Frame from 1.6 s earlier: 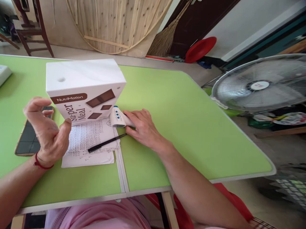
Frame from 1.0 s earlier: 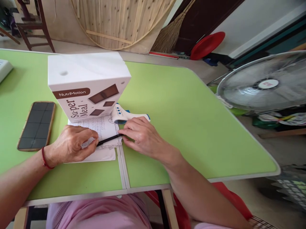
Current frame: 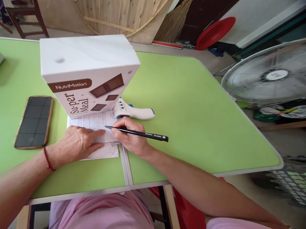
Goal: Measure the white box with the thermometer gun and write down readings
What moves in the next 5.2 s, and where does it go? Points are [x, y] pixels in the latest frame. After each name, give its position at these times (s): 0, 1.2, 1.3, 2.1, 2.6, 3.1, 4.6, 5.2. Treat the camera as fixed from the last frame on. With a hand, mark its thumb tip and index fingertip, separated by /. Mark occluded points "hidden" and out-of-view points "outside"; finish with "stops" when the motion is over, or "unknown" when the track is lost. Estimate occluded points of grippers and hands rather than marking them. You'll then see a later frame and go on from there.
black pen: [138, 134] [137, 133] [137, 133] [138, 133] [139, 133] [139, 133] [142, 132] [125, 140]
left hand: [102, 143]/[101, 134] [102, 143]/[102, 134] [102, 143]/[102, 134] [102, 143]/[102, 134] [102, 143]/[101, 134] [102, 143]/[101, 134] [101, 143]/[101, 134] [70, 110]/[55, 102]
right hand: [113, 129]/[116, 133] [113, 129]/[117, 133] [113, 129]/[117, 133] [114, 129]/[118, 133] [115, 128]/[119, 132] [116, 128]/[119, 132] [117, 126]/[120, 129] [130, 125]/[126, 129]

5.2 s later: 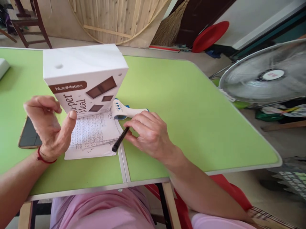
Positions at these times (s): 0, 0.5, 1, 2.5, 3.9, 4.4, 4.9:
white NutriMotion box: [85, 81] [87, 85] [89, 88] [103, 98] [101, 97] [94, 88] [86, 79]
white and blue thermometer gun: [126, 111] [126, 111] [148, 98] [118, 139] [119, 138] [131, 116] [122, 112]
black pen: [121, 138] [109, 133] [103, 135] stops
right hand: [127, 125]/[123, 128] [130, 120]/[122, 115] [133, 115]/[136, 104] [106, 157]/[115, 146] [107, 157]/[114, 145] [121, 131]/[125, 122] [127, 116]/[123, 108]

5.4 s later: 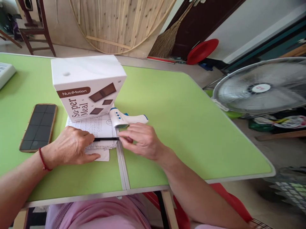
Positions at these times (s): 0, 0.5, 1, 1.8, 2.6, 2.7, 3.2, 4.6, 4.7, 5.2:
black pen: [108, 139] [147, 110] [135, 134] [131, 136] [132, 136] stops
left hand: [98, 152]/[87, 145] [94, 144]/[93, 145] [104, 147]/[101, 143] [100, 143]/[97, 141] stops
right hand: [122, 135]/[117, 136] [129, 128]/[129, 129] [114, 133]/[116, 133] [110, 134]/[114, 136] [112, 133]/[115, 136] [112, 133]/[115, 136] [112, 134]/[115, 137] [114, 132]/[117, 135] stops

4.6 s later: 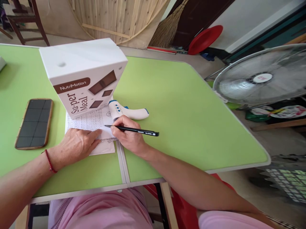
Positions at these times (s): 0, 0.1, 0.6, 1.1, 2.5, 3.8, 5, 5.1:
white NutriMotion box: [84, 78] [84, 78] [84, 78] [84, 78] [82, 78] [99, 95] [102, 96] [102, 96]
white and blue thermometer gun: [124, 112] [124, 112] [124, 112] [124, 112] [124, 112] [114, 138] stops
black pen: [132, 130] [132, 130] [133, 129] [132, 129] [101, 135] [97, 135] stops
left hand: [98, 138]/[96, 135] [98, 138]/[96, 135] [98, 139]/[96, 136] [98, 138]/[96, 135] [82, 109]/[71, 91] [90, 114]/[85, 105] stops
right hand: [113, 127]/[116, 130] [113, 127]/[116, 130] [113, 126]/[116, 130] [112, 127]/[115, 130] [113, 134]/[109, 134] [108, 152]/[110, 145] [108, 150]/[111, 147] [109, 151]/[112, 148]

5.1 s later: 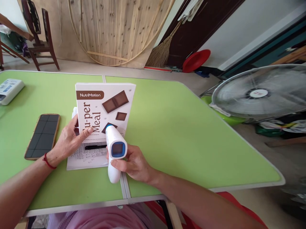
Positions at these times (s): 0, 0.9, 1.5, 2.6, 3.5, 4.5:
white NutriMotion box: [104, 112] [103, 112] [103, 112] [87, 100] stops
white and blue thermometer gun: [116, 151] [115, 151] [116, 151] [122, 124] [124, 126] [124, 126]
black pen: [100, 147] [100, 147] [100, 147] [100, 147] [147, 119] [129, 146]
left hand: [94, 128]/[91, 120] [94, 128]/[90, 118] [95, 128]/[91, 119] [77, 122]/[75, 107] [99, 150]/[101, 147] [98, 152]/[99, 149]
right hand: [110, 163]/[113, 160] [110, 162]/[114, 159] [111, 164]/[113, 159] [126, 130]/[122, 119] [126, 136]/[126, 136] [110, 143]/[113, 146]

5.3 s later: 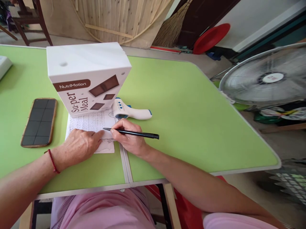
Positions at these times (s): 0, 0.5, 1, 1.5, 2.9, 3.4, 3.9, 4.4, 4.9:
black pen: [132, 133] [132, 133] [133, 132] [133, 132] [134, 131] [134, 131] [138, 135] [121, 143] [106, 134]
left hand: [99, 138]/[99, 136] [99, 139]/[99, 136] [99, 139]/[99, 135] [99, 139]/[99, 135] [98, 139]/[98, 135] [99, 139]/[99, 136] [99, 138]/[98, 136] [66, 101]/[46, 88] unknown
right hand: [112, 130]/[115, 133] [112, 130]/[115, 133] [113, 129]/[116, 132] [114, 130]/[117, 133] [115, 128]/[117, 132] [114, 128]/[117, 131] [120, 125]/[115, 124] [124, 127]/[119, 128] [116, 132]/[113, 129]

